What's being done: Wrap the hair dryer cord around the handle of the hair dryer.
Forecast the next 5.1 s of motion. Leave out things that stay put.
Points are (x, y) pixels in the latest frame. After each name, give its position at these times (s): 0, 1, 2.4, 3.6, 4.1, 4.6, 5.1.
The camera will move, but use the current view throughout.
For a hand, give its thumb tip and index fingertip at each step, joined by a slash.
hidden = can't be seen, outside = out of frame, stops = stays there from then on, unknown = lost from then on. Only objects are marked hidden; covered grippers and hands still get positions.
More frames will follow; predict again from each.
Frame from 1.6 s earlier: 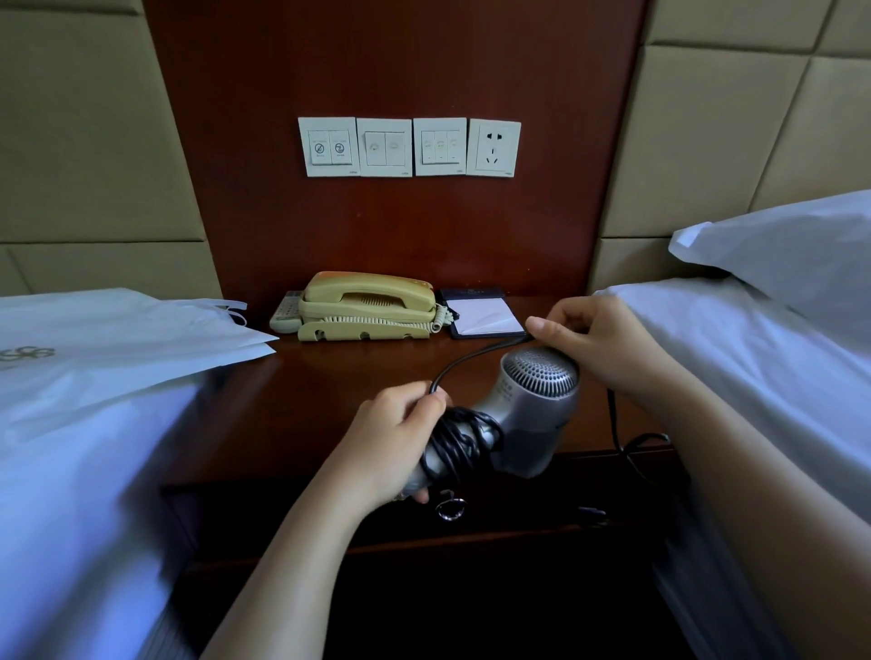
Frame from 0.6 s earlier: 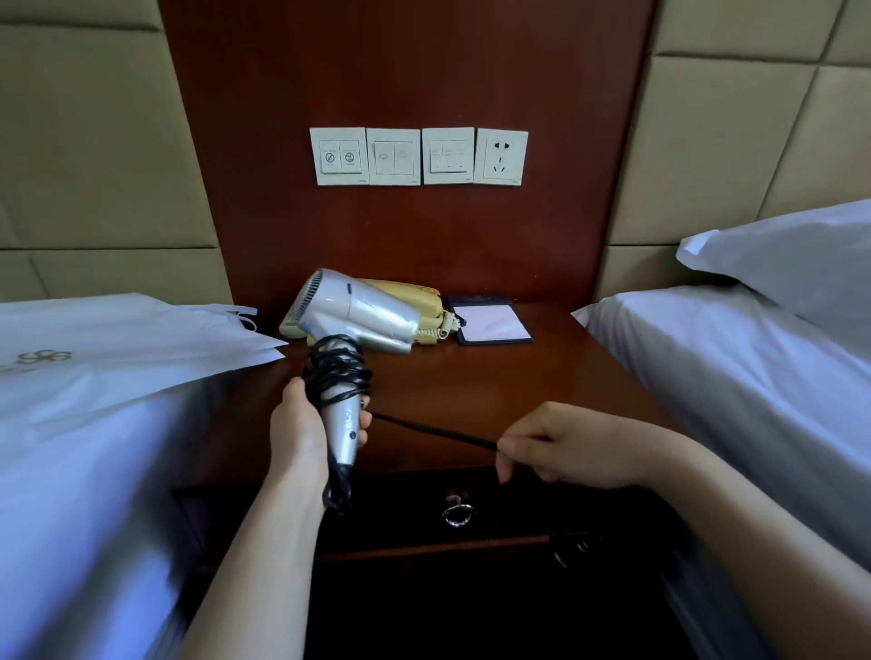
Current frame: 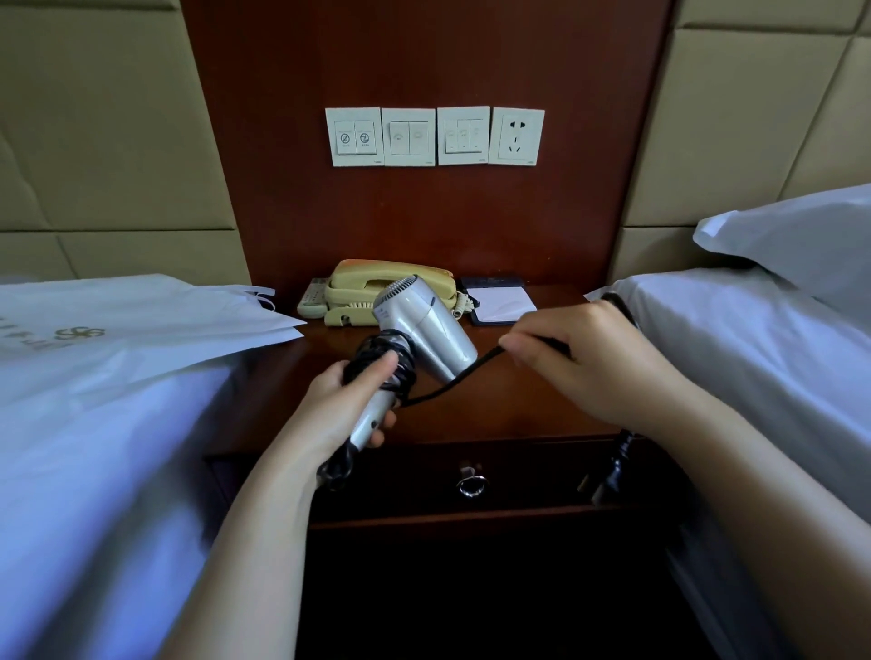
silver hair dryer with black cord: (399, 354) (492, 399) (528, 430) (453, 351) (527, 436) (565, 479) (517, 384)
left hand: (396, 352)/(390, 374) (489, 384)/(475, 388) (450, 387)/(448, 455) (387, 316)/(424, 373) (538, 413)/(502, 432) (489, 431)/(481, 485) (454, 362)/(474, 391)
right hand: (502, 333)/(528, 368) (445, 311)/(482, 336) (589, 297)/(604, 333) (502, 328)/(514, 358) (472, 351)/(493, 362) (533, 368)/(555, 383) (526, 380)/(519, 387)

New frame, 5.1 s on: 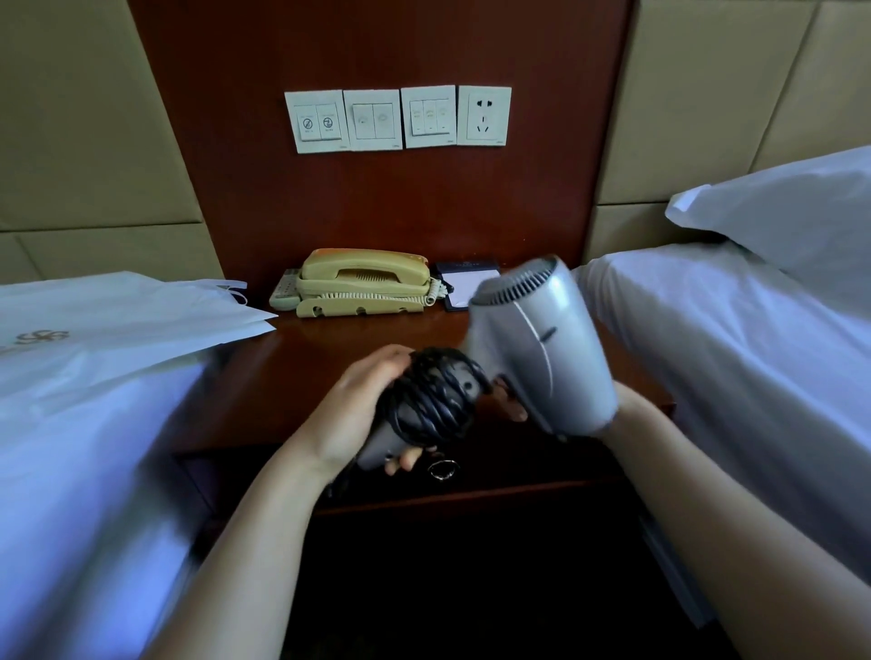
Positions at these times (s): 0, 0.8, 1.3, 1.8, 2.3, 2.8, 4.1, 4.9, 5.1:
silver hair dryer with black cord: (479, 370) (412, 325) (445, 323) (461, 310) (454, 339) (455, 350) (472, 384) (457, 368) (453, 357)
left hand: (411, 352)/(433, 379) (374, 334)/(407, 366) (417, 332)/(428, 354) (449, 338)/(453, 325) (452, 352)/(464, 365) (433, 356)/(434, 357) (470, 369)/(455, 411) (466, 364)/(483, 360) (470, 366)/(487, 365)
right hand: (490, 366)/(487, 372) (442, 377)/(441, 372) (480, 334)/(465, 347) (485, 326)/(475, 339) (458, 346)/(459, 307) (464, 334)/(459, 309) (499, 334)/(500, 343) (505, 330)/(502, 357) (504, 337)/(511, 359)

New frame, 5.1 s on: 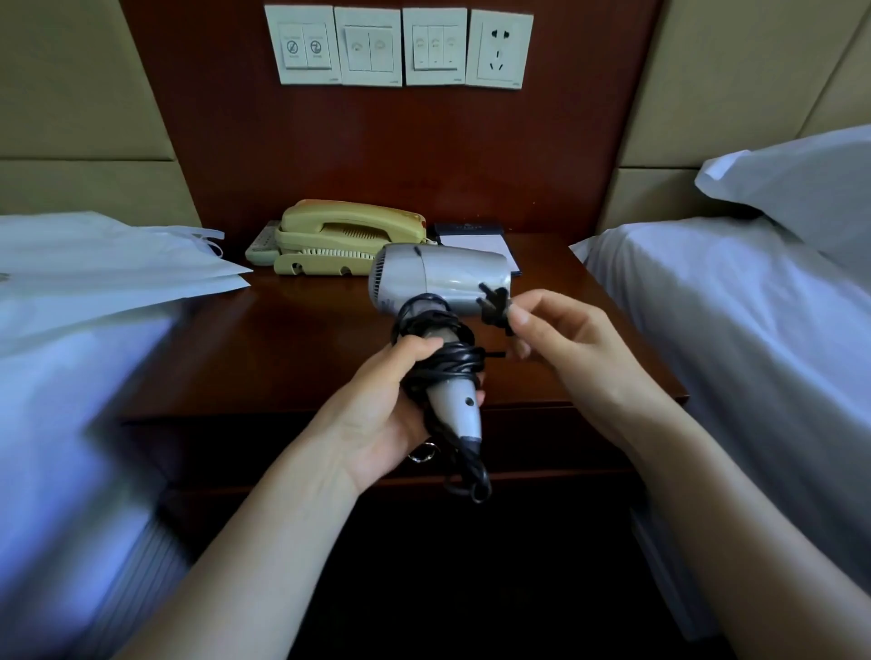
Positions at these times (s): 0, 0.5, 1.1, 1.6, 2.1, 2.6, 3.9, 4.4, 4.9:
silver hair dryer with black cord: (435, 329) (439, 332) (440, 337) (450, 337) (450, 338) (442, 298) (445, 327) (466, 330) (454, 330)
left hand: (456, 341)/(476, 341) (436, 353)/(463, 343) (421, 349)/(424, 336) (414, 370)/(425, 344) (424, 367)/(452, 398) (442, 365)/(428, 362) (369, 333)/(366, 352) (371, 323)/(363, 341) (373, 334)/(361, 351)
right hand: (498, 309)/(504, 336) (468, 346)/(476, 342) (456, 331)/(461, 336) (450, 326)/(451, 332) (460, 340)/(460, 351) (451, 358)/(443, 339) (404, 330)/(389, 320) (390, 335)/(383, 342) (381, 341)/(391, 342)

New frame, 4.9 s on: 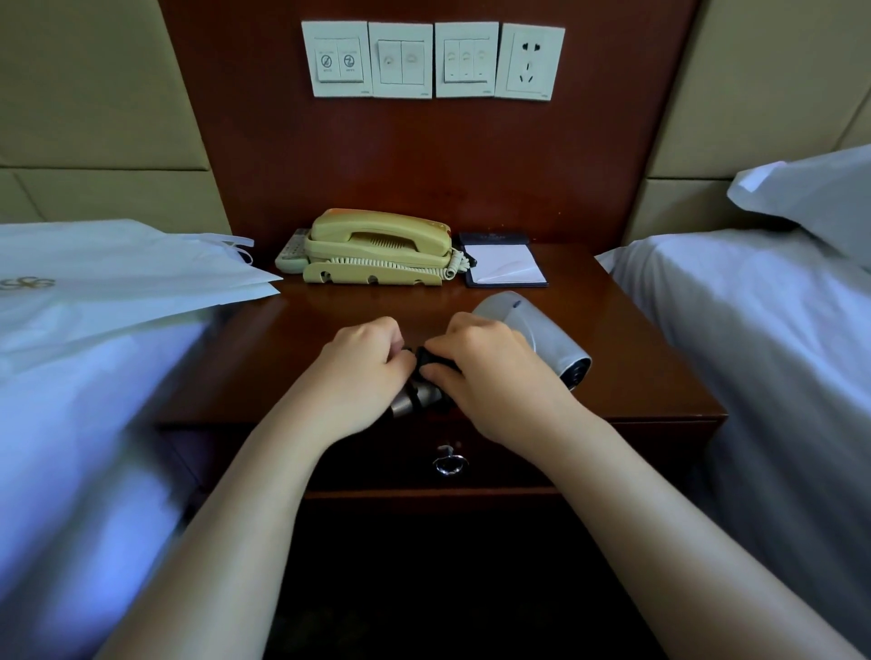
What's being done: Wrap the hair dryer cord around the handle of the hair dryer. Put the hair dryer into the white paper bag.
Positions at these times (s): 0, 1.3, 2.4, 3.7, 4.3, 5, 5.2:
silver hair dryer with black cord: (490, 343) (487, 348) (522, 282) (513, 286) stops
white paper bag with gold logo: (98, 275) (98, 275) (98, 275) outside outside outside outside
left hand: (406, 345)/(395, 362) (429, 377)/(465, 420) (500, 323)/(501, 357) (81, 327)/(72, 312) (111, 229)/(117, 274) outside outside
right hand: (417, 353)/(425, 354) (501, 358)/(494, 352) (545, 319)/(551, 292) (254, 325)/(254, 347) (323, 143)/(353, 197) outside outside

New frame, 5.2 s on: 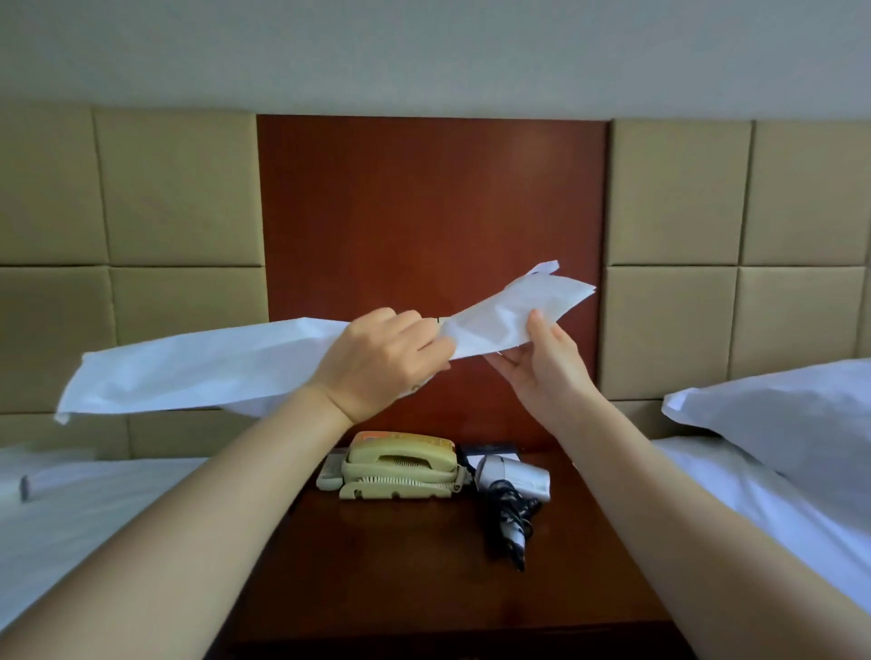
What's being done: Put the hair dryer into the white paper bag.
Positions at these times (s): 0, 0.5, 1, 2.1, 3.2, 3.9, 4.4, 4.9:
white paper bag with gold logo: (306, 361) (346, 481) (342, 511) (337, 540) (337, 547) (327, 543) (340, 608) (329, 622)
left hand: (450, 346)/(438, 339) (399, 488)/(378, 465) (454, 569)/(438, 550) (461, 582)/(463, 543) (426, 574)/(433, 615) (371, 549)/(358, 589) (376, 592)/(361, 612) (360, 552)/(361, 560)
right hand: (530, 311)/(503, 301) (463, 451)/(449, 461) (465, 537)/(456, 547) (471, 574)/(446, 544) (434, 568)/(437, 535) (497, 567)/(522, 526) (417, 558)/(401, 540) (413, 523)/(366, 532)

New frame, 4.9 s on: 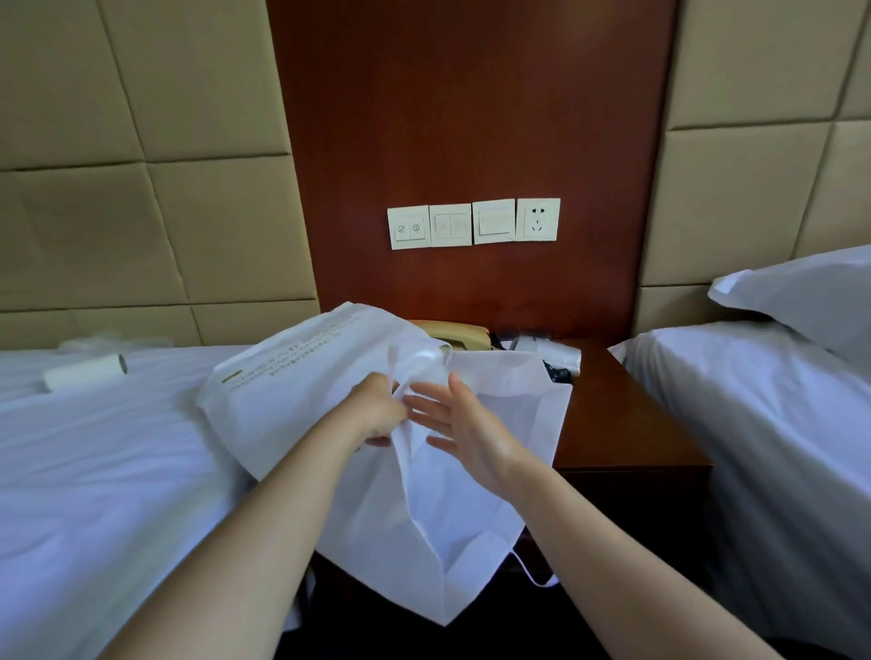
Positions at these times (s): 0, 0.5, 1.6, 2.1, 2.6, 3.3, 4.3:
white paper bag with gold logo: (378, 442) (388, 409) (387, 392) (455, 402) (448, 409) (448, 422) (372, 403)
left hand: (402, 402)/(403, 408) (373, 286)/(340, 295) (406, 313)/(383, 292) (531, 342)/(513, 325) (489, 288)/(487, 326) (453, 321)/(454, 342) (377, 294)/(381, 322)
right hand: (447, 375)/(406, 384) (421, 432)/(419, 435) (417, 315)/(424, 261) (539, 304)/(524, 328) (474, 302)/(487, 340) (504, 311)/(491, 339) (511, 380)/(553, 376)

